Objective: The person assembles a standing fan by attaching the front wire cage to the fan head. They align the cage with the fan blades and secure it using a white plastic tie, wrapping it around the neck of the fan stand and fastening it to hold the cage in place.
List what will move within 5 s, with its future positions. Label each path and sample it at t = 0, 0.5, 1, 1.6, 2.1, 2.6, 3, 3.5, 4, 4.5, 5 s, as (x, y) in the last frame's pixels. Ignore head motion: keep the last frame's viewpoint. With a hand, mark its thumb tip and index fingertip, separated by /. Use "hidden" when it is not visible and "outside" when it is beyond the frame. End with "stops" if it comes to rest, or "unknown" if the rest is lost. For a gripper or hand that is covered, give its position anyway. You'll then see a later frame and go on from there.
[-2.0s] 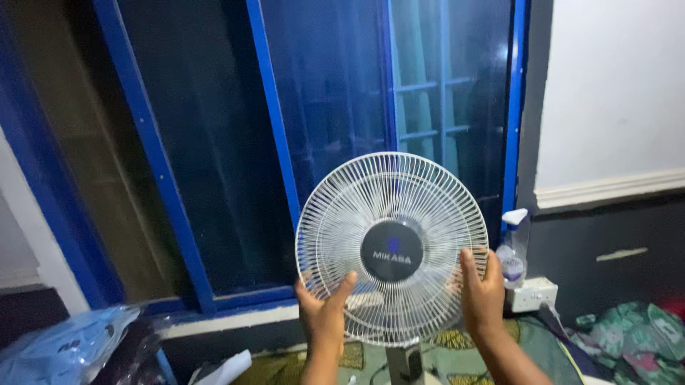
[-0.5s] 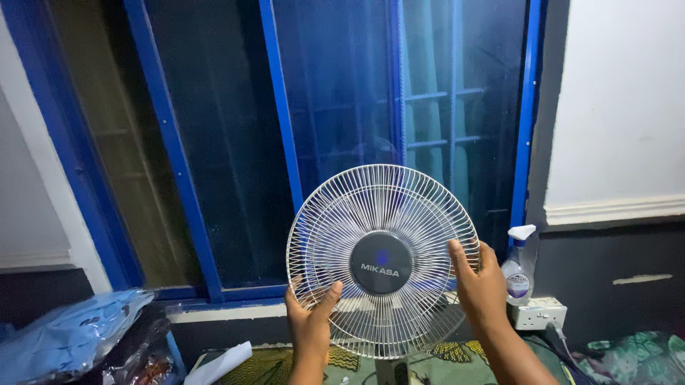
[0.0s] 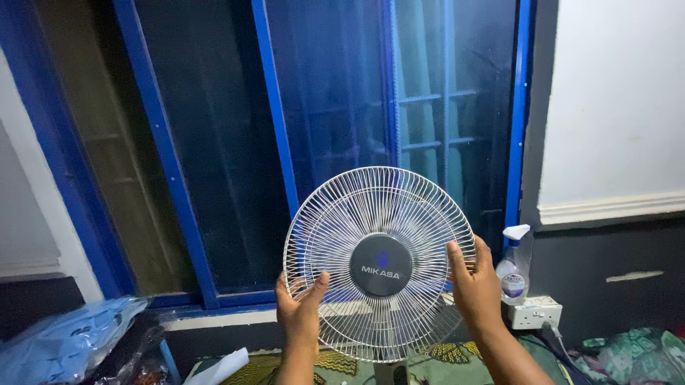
white wire front fan cage: (380, 264) (380, 262) (381, 257) (377, 249) (372, 249) (369, 250) (368, 250) (366, 248) (367, 249) (366, 247) (370, 238)
standing fan body: (391, 372) (391, 372) (391, 372) (389, 367) (393, 355) (390, 355) (389, 352) (390, 353) (388, 352) (387, 349) (395, 350)
left hand: (328, 272)/(288, 269) (324, 270)/(310, 266) (326, 266)/(311, 265) (328, 250)/(302, 264) (322, 245)/(323, 257) (318, 244)/(314, 244) (321, 241)/(319, 241) (321, 238)/(314, 240) (319, 243)/(309, 237) (288, 236)/(293, 246) (288, 318)/(301, 333)
right hand: (450, 245)/(463, 236) (450, 238)/(462, 235) (465, 237)/(461, 228) (446, 259)/(440, 256) (437, 233)/(429, 244) (438, 231)/(438, 248) (433, 228)/(438, 249) (430, 226)/(439, 244) (430, 224)/(437, 241) (440, 217)/(458, 229) (447, 304)/(447, 317)

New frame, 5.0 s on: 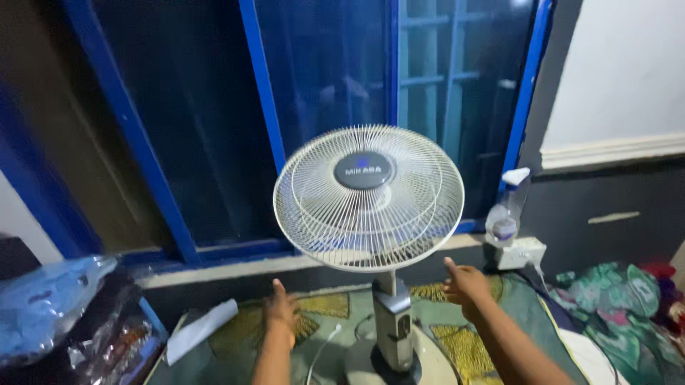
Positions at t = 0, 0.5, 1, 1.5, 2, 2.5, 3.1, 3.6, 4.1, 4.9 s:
white plastic rim tie: (319, 351) (317, 339) (320, 367) (495, 343) outside outside (463, 358) (394, 339) (327, 352) (298, 280)
left hand: (276, 277)/(291, 290) (323, 352)/(316, 366) outside (309, 365)/(307, 368) outside outside outside/(375, 373) (326, 335)/(328, 338) (278, 258)/(279, 258) (269, 239)/(271, 242)
right hand: (445, 257)/(444, 270) (451, 356)/(452, 351) outside outside (515, 366)/(518, 372) (545, 372)/(548, 368) (477, 381)/(472, 384) (406, 372)/(411, 352) (366, 305)/(374, 292) (337, 320)/(343, 319)

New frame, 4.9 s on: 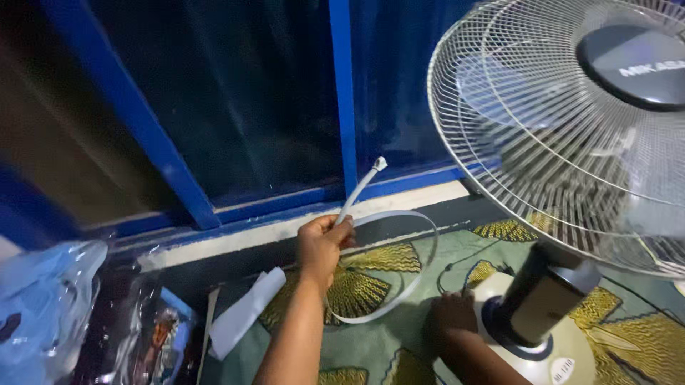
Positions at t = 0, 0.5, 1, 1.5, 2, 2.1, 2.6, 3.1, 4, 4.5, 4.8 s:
white plastic rim tie: (407, 292) (388, 263) (388, 259) (382, 254) (390, 264) (407, 285) (477, 301) outside outside hidden hidden
left hand: (350, 220)/(353, 224) (321, 212)/(325, 217) (312, 208)/(315, 205) (305, 209)/(309, 204) (317, 214)/(321, 218) (327, 216)/(329, 226) (355, 229)/(355, 241) (409, 169)/(420, 173) (467, 133)/(457, 151) unknown
right hand: (434, 317)/(440, 314) (445, 308)/(453, 305) (423, 282)/(442, 267) (372, 298)/(382, 286) (405, 310)/(407, 305) (414, 309)/(415, 305) (482, 303)/(461, 329) outside outside unknown

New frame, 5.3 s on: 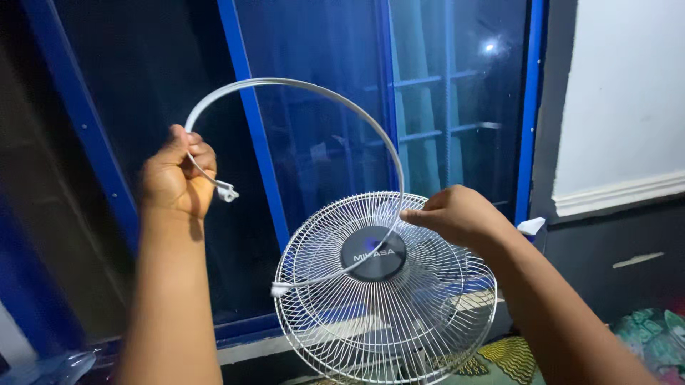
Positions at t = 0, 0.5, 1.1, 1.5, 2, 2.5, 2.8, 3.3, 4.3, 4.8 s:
white wire front fan cage: (381, 280) (375, 279) (373, 271) (376, 267) (375, 266) (374, 268) (380, 268) stops
white plastic rim tie: (362, 112) (325, 110) (66, 152) (80, 175) (25, 191) (19, 143) (2, 147) (294, 80) (378, 173) (380, 192)
left hand: (176, 125)/(183, 134) (177, 181)/(184, 182) (258, 250)/(265, 252) (267, 242)/(274, 244) (269, 237)/(278, 235) (259, 237)/(269, 237) (249, 237)/(257, 232) (217, 205)/(228, 200) (234, 232)/(244, 243) (243, 285)/(256, 291)
right hand: (403, 211)/(424, 217) (481, 211)/(477, 233) (461, 232)/(459, 235) (463, 231)/(459, 234) (459, 231)/(455, 233) (460, 234)/(457, 235) (478, 221)/(480, 229) outside/(272, 383) (512, 229)/(504, 232) (522, 272)/(512, 265)

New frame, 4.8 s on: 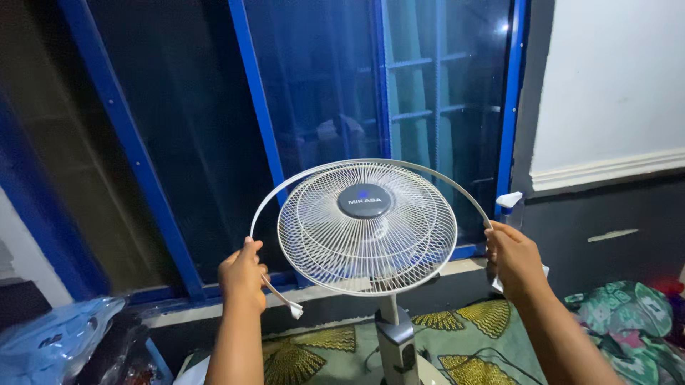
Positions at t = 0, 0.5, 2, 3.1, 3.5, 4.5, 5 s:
white plastic rim tie: (369, 161) (379, 170) (319, 282) (335, 286) stops
left hand: (251, 237)/(262, 244) (275, 256)/(282, 261) (349, 289)/(344, 289) (370, 282)/(389, 295) (367, 281)/(393, 298) (368, 277)/(386, 286) (368, 278)/(386, 287)
right hand: (488, 231)/(481, 226) (482, 241)/(475, 236) (443, 263)/(446, 276) (437, 261)/(437, 275) (435, 263)/(436, 277) (444, 295)/(433, 298) (427, 311)/(421, 310)

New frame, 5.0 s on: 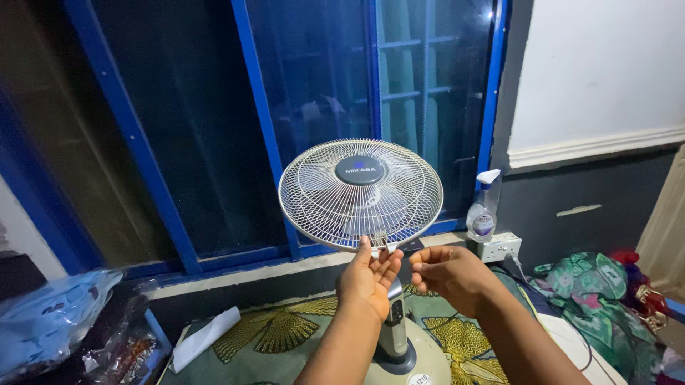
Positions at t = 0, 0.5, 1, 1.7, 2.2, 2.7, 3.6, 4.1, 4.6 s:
right hand: (417, 265)/(411, 265) (416, 265)/(406, 260) (410, 262)/(407, 255) (414, 282)/(411, 275) (412, 254)/(411, 256) (397, 256)/(398, 258) (396, 256)/(395, 254) (403, 255)/(397, 253) (406, 250)/(399, 254)

